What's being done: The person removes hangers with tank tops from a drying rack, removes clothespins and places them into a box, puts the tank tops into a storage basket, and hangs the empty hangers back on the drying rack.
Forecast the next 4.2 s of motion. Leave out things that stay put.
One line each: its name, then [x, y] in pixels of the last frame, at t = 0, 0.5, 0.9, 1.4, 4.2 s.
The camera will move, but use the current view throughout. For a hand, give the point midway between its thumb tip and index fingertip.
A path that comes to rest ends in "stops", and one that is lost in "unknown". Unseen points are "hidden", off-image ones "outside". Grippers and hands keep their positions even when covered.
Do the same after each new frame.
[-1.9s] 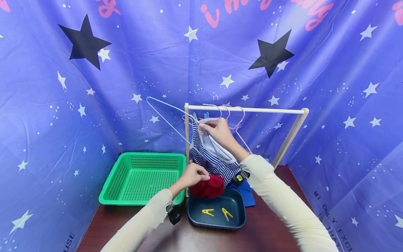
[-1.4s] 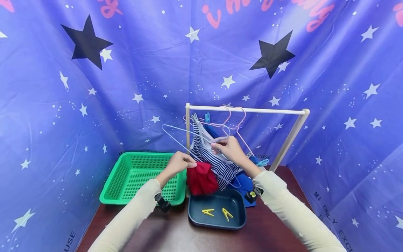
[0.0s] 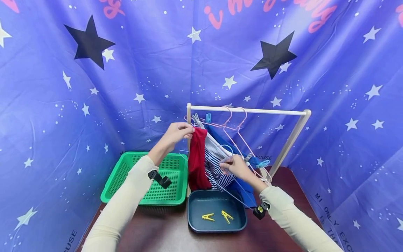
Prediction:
red tank top: [198, 160] [194, 150] [187, 142] [185, 132] [152, 112]
left hand: [199, 131] [196, 115] [182, 99] [172, 79] [130, 4]

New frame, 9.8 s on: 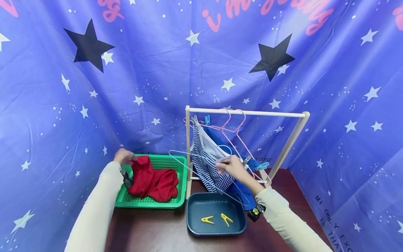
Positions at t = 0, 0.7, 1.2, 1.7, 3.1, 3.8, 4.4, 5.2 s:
left hand: [137, 160] [144, 171] [147, 176] [148, 180] [152, 183] [156, 169] [184, 176] [189, 183]

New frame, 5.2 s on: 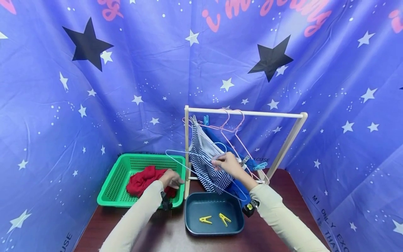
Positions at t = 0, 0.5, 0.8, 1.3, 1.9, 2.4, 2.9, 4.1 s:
light blue wire hanger: [208, 168] [206, 167] [207, 161] [221, 138] [266, 119] [299, 130] [307, 140] [286, 141]
right hand: [217, 162] [215, 161] [217, 155] [236, 131] [287, 110] [320, 122] [325, 133] [300, 135]

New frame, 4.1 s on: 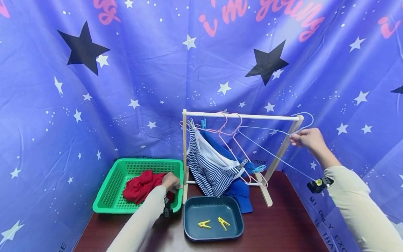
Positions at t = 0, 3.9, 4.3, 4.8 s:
right hand: [297, 137] [291, 137] [286, 129] [257, 119]

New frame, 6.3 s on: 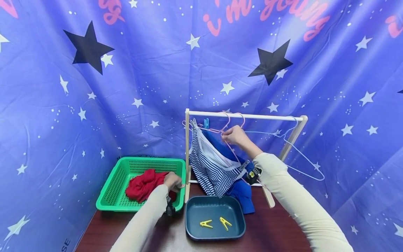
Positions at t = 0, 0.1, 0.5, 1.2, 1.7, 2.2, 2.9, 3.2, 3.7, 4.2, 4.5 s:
pink wire hanger: [221, 137] [221, 136] [221, 137] [218, 135] [222, 135] [234, 139] [239, 153] [241, 158] [238, 163] [228, 157] [223, 157]
navy and white striped tank top: [213, 165] [213, 165] [213, 164] [213, 163] [217, 163] [222, 165] [226, 173] [227, 175] [225, 178] [221, 175] [220, 175]
right hand: [227, 137] [227, 137] [226, 138] [224, 135] [229, 133] [241, 138] [248, 153] [251, 159] [249, 165] [239, 156] [235, 155]

